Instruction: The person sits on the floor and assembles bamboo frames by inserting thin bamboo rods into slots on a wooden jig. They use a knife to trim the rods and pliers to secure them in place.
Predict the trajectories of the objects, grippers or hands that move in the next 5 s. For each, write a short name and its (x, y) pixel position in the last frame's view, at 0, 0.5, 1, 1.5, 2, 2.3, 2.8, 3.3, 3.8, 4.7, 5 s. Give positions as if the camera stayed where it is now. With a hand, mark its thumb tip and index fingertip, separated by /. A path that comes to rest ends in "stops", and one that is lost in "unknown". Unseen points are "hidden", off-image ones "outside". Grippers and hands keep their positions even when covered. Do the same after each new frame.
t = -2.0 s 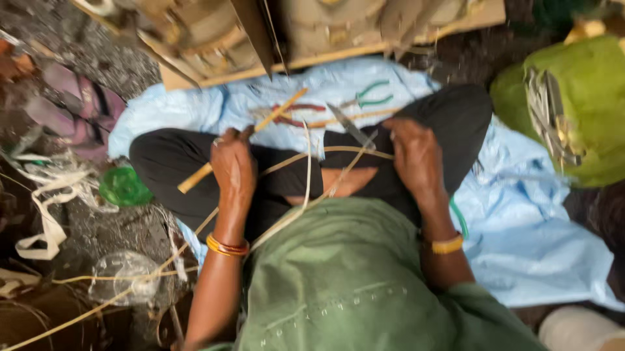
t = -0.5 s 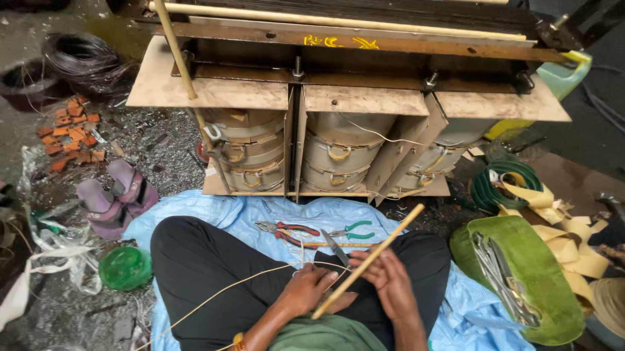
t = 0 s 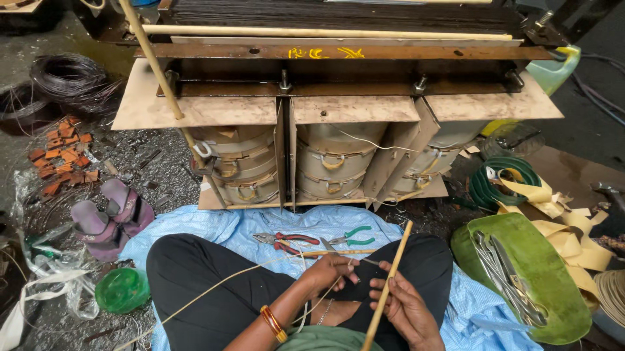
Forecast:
tan bamboo-like tube: (388, 285) (422, 275) (427, 278) (429, 273) (440, 266) (454, 249) (420, 249) (402, 252) (403, 247) (394, 256) (387, 260)
thin paper-covered wire: (327, 291) (316, 303) (327, 288) (362, 299) (366, 294) (363, 298) (349, 317) (329, 324) (336, 311) (312, 306) (306, 312)
left hand: (349, 265)/(356, 264) (344, 278)/(355, 269) (343, 269)/(356, 262) (361, 298)/(378, 296) (360, 298)/(377, 298) (357, 301)/(371, 308) (346, 290)/(357, 297) (339, 291)/(347, 297) (325, 317)/(327, 299) (305, 314)/(314, 287) (297, 317)/(306, 307)
right hand: (395, 277)/(383, 261) (427, 275)/(414, 256) (397, 286)/(397, 269) (420, 280)/(410, 273) (420, 275)/(411, 269) (406, 272)/(404, 265) (382, 277)/(383, 274) (367, 286)/(364, 279) (371, 276)/(370, 271) (352, 280)/(349, 277) (341, 287)/(339, 283)

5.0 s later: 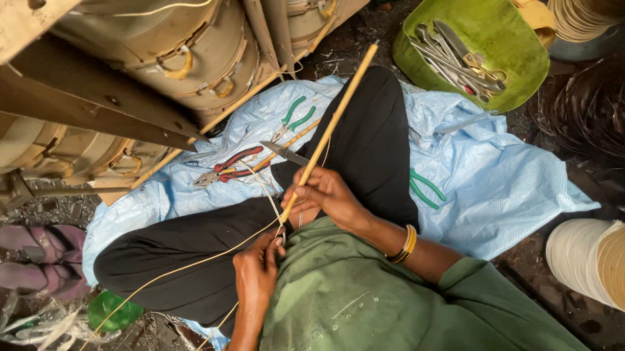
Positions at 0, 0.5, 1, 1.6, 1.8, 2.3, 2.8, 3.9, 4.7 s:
tan bamboo-like tube: (329, 132) (316, 143) (315, 148) (262, 183) (263, 190) (301, 92) (259, 115) (234, 99) (235, 99)
thin paper-covered wire: (279, 231) (275, 235) (275, 236) (213, 196) (277, 172) (381, 11) (332, 25) (327, 28) (333, 21)
left hand: (275, 238)/(279, 224) (278, 235)/(275, 205) (277, 237)/(269, 210) (218, 250)/(199, 225) (325, 88)/(340, 47) (271, 239)/(269, 230) (209, 164)/(208, 156) (180, 145)/(175, 137) (181, 148)/(177, 141)
right hand: (298, 189)/(294, 185) (291, 200)/(286, 196) (291, 199)/(285, 196) (294, 194)/(290, 178) (271, 167)/(268, 161) (286, 104)/(285, 99) (254, 120)/(254, 117) (224, 114)/(228, 95) (221, 109)/(223, 100)

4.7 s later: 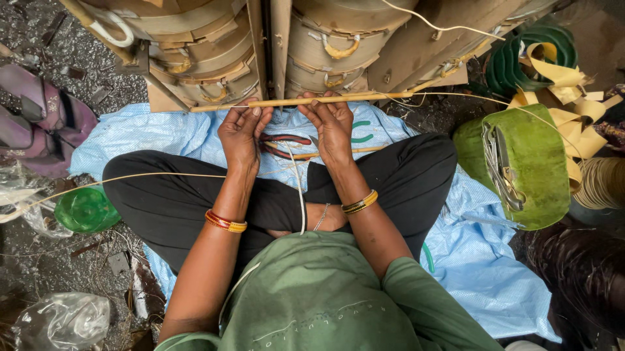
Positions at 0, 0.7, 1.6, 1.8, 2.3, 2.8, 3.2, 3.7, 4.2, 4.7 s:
tan bamboo-like tube: (330, 99) (350, 113) (362, 118) (365, 120) (366, 146) (349, 130) (330, 97) (322, 90) (320, 90) (317, 92)
thin paper-covered wire: (454, 95) (459, 106) (466, 99) (472, 94) (459, 155) (433, 99) (396, 32) outside outside outside
left hand: (256, 110)/(255, 101) (285, 119)/(286, 104) (304, 133)/(304, 130) (306, 141)/(308, 143) (312, 145)/(317, 148) (317, 146)/(315, 153) (264, 111)/(263, 104) (252, 101)/(248, 93) stops
right hand: (315, 101)/(321, 94) (314, 118)/(321, 111) (310, 135)/(318, 126) (318, 141)/(324, 127) (336, 148)/(336, 146) (329, 143)/(327, 140) (336, 89)/(338, 83) (326, 83)/(329, 67) (327, 82)/(329, 54) (323, 83)/(322, 56)

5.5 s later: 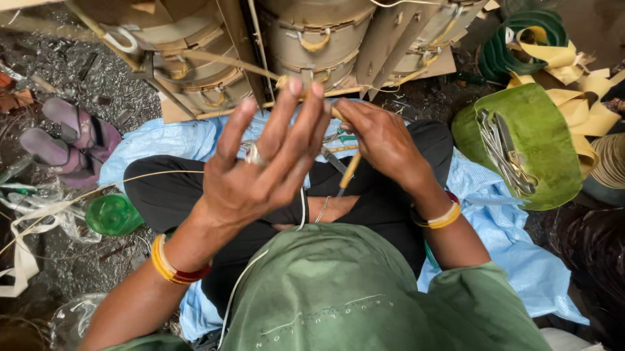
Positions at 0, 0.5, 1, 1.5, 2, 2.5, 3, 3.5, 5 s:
tan bamboo-like tube: (338, 115) (372, 156) (368, 130) (363, 115) (421, 129) (382, 110) (399, 134) (398, 136) (389, 139)
thin paper-covered wire: (239, 64) (292, 169) (303, 175) (283, 239) (311, 237) (307, 250) (297, 252) (297, 251) (293, 241)
steel knife: (335, 163) (335, 163) (335, 163) (325, 151) (414, 159) (440, 161) (361, 184) (351, 183) (347, 182)
left hand: (298, 132)/(310, 107) (303, 172)/(301, 168) (308, 167)/(309, 174) (313, 178)/(319, 189) (337, 194)/(349, 193) (339, 197)/(352, 181) (337, 194)/(345, 176) (336, 198)/(347, 185) (331, 193)/(340, 177)
right hand: (351, 122)/(340, 102) (397, 154)/(383, 148) (397, 122)/(379, 132) (336, 163)/(335, 154) (401, 149)/(383, 152) (432, 168)/(414, 162) (368, 185)/(360, 197) (354, 193)/(363, 200) (355, 203)/(356, 199)

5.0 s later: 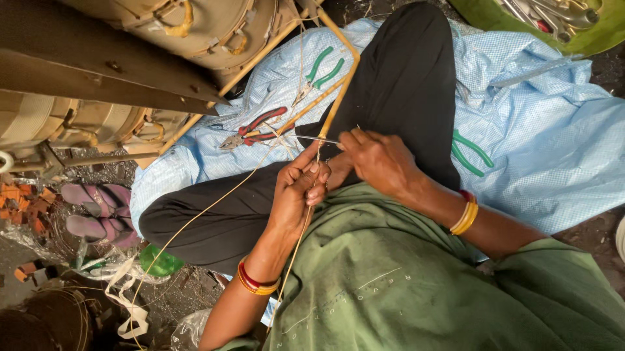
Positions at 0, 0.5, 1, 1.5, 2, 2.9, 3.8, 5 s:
tan bamboo-like tube: (353, 68) (358, 49) (372, 48) (364, 56) (373, 53) (378, 60) (381, 63) (376, 63)
thin paper-covered wire: (301, 234) (298, 229) (325, 218) (330, 221) (328, 217) (328, 220) (329, 222) (332, 225)
steel knife: (332, 141) (332, 137) (361, 102) (360, 107) (363, 105) (366, 110) (369, 112) (367, 116)
left hand: (316, 167)/(320, 141) (314, 168)/(318, 137) (330, 146)/(337, 150) (336, 152)/(341, 155) (338, 150)/(338, 152) (336, 169)/(331, 174) (337, 174)/(340, 179) (340, 181)/(332, 182)
right hand: (350, 161)/(348, 157) (343, 140)/(341, 130) (345, 107)/(336, 110) (347, 112)/(338, 116) (346, 114)/(340, 117) (349, 119)/(344, 124) (353, 121)/(348, 126) (352, 128)/(347, 131)

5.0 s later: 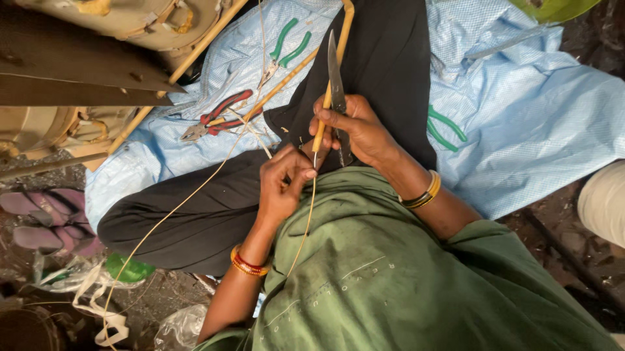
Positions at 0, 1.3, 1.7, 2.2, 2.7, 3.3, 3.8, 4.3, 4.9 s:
tan bamboo-like tube: (344, 37) (419, 20) (324, 80) (248, 84) (238, 17) (241, 73) (191, 62) (182, 113) (227, 172)
thin paper-covered wire: (310, 216) (266, 160) (169, 187) (154, 132) hidden hidden (109, 122) (87, 165) hidden
steel knife: (338, 96) (373, 61) (341, 102) (309, 145) stops
left hand: (314, 168)/(306, 170) (207, 234)/(229, 174) (156, 151)/(134, 70) outside outside outside outside outside outside
right hand: (322, 111)/(317, 115) (359, 70)/(350, 75) (291, 157)/(287, 153) outside outside outside outside outside unknown

